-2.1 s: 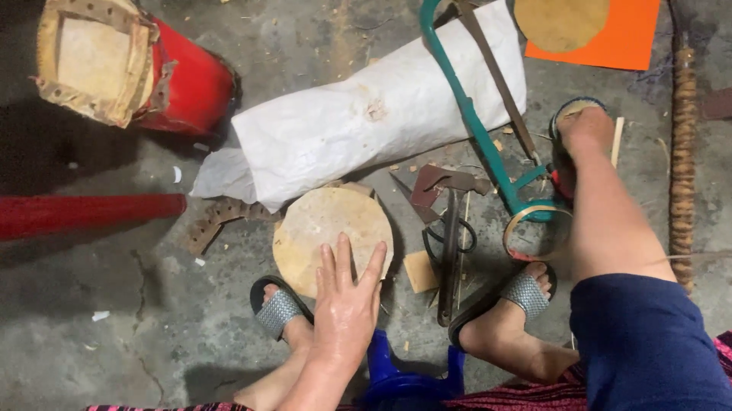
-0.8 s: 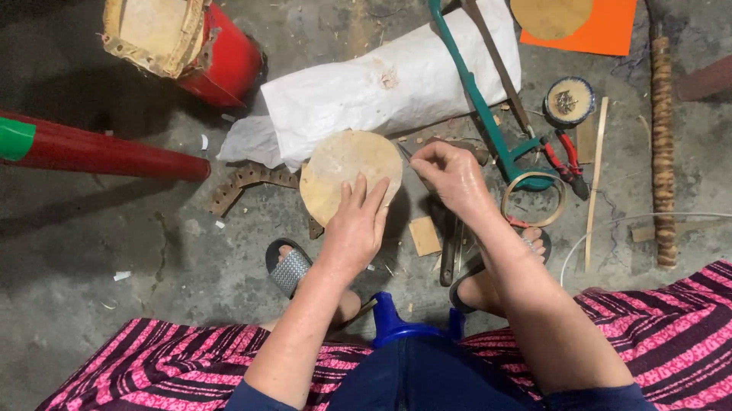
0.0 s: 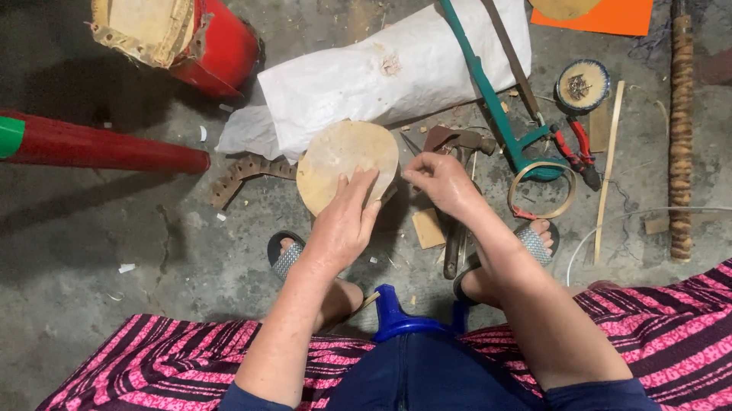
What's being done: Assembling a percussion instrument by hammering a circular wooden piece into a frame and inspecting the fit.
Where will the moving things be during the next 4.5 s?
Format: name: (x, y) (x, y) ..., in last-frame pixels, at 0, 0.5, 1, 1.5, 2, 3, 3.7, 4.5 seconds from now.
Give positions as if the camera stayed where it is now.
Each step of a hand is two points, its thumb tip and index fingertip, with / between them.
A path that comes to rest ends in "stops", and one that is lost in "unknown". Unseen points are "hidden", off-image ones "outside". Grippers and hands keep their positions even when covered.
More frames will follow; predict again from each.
small metal nail: (399, 172) (396, 176) (389, 189) (387, 194) stops
left hand: (378, 202)/(375, 174) (387, 218)/(379, 191) (396, 214)/(381, 190) (374, 193)/(370, 187) (383, 192)/(379, 185) (391, 193)/(388, 193) stops
right hand: (406, 173)/(404, 172) (398, 176)/(396, 172) (393, 184)/(398, 183) (388, 189)/(399, 191) (391, 189)/(401, 190) (392, 191)/(393, 194) (397, 194)/(394, 193) (416, 185)/(405, 175)

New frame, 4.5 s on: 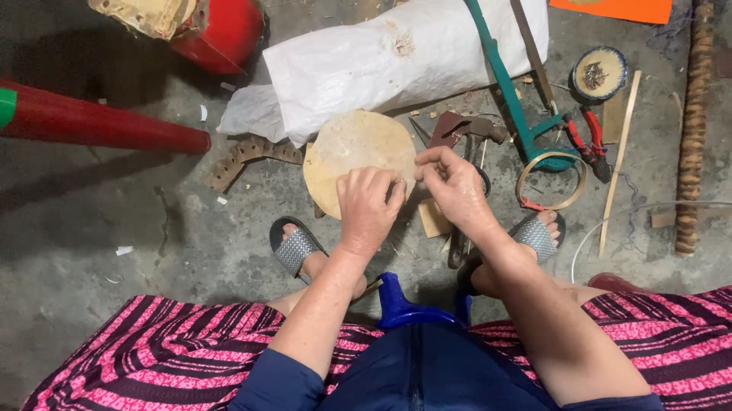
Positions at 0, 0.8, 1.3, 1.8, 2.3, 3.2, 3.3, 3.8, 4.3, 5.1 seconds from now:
claw hammer: (472, 154) (468, 175) (483, 163) (454, 200) (444, 200) (442, 200) (440, 197) stops
right hand: (428, 172)/(417, 161) (455, 186)/(475, 171) (465, 163)/(474, 170) (454, 220)/(467, 190) (449, 221)/(462, 188) (446, 221)/(454, 187) (447, 223)/(455, 186) (443, 221)/(449, 186) (442, 222)/(452, 186) (448, 221)/(458, 196)

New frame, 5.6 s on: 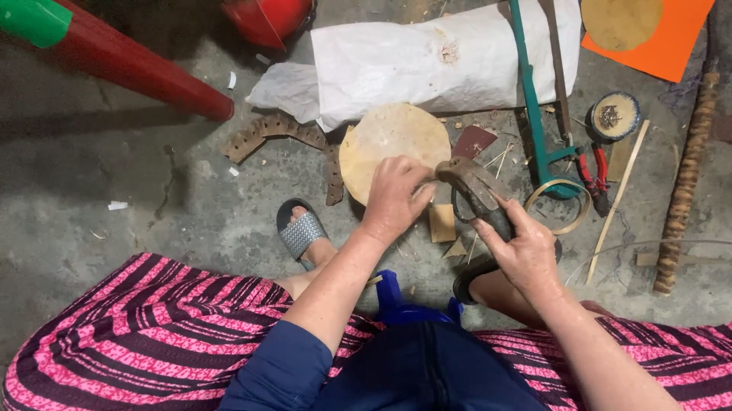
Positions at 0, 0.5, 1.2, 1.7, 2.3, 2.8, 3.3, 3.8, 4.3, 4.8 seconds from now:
right hand: (475, 220)/(490, 200) (475, 224)/(488, 201) (469, 224)/(489, 194) (478, 220)/(496, 190) (467, 224)/(483, 194) (477, 220)/(494, 196) (475, 221)/(491, 197) (467, 223)/(484, 193) (467, 222)/(487, 191) (478, 220)/(499, 188)

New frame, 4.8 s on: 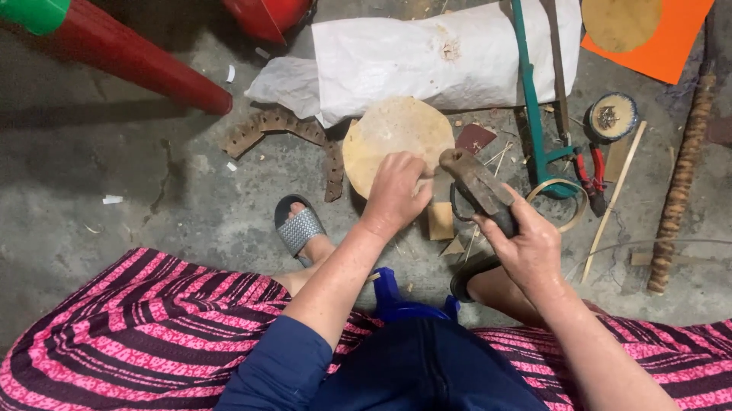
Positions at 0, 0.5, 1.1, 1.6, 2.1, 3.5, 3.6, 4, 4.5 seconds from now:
right hand: (478, 218)/(499, 187) (479, 217)/(496, 189) (474, 219)/(489, 200) (473, 221)/(486, 202) (474, 218)/(491, 201) (466, 219)/(483, 188) (466, 218)/(485, 188) (465, 218)/(483, 186) (469, 219)/(489, 188)

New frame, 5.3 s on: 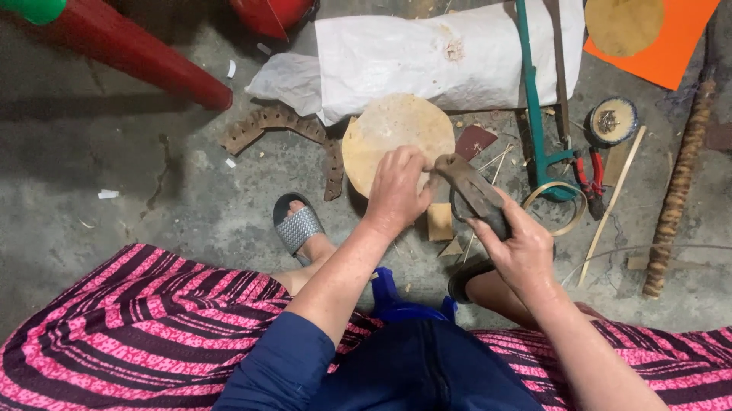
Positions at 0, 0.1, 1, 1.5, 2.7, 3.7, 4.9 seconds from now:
claw hammer: (474, 193) (476, 194) (470, 195) (478, 192) (474, 191) (479, 194) (493, 181)
right hand: (470, 220)/(488, 189) (470, 221)/(492, 189) (467, 219)/(485, 188) (475, 220)/(498, 188) (467, 219)/(489, 189) (471, 223)/(497, 191) (484, 205)/(503, 186)

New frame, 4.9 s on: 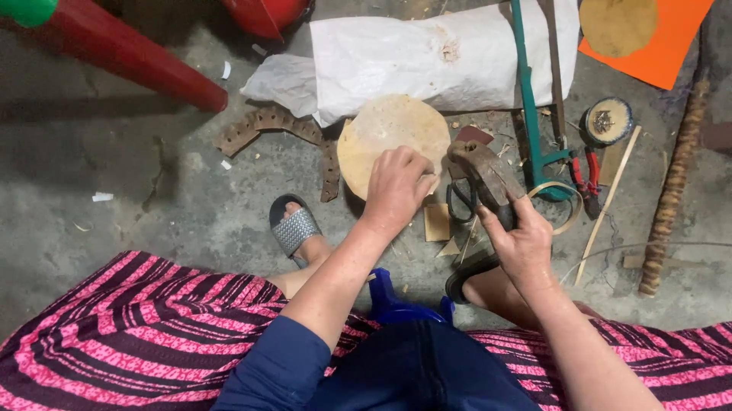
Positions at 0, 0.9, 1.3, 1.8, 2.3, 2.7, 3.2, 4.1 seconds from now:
claw hammer: (489, 183) (479, 187) (469, 191) (475, 193) (472, 195) (474, 192) (473, 197) (464, 197)
right hand: (481, 207)/(500, 188) (474, 209)/(489, 195) (468, 217)/(486, 195) (470, 220)/(490, 212) (470, 223)/(486, 217) (467, 219)/(482, 200) (469, 225)/(490, 194) (465, 225)/(480, 209)

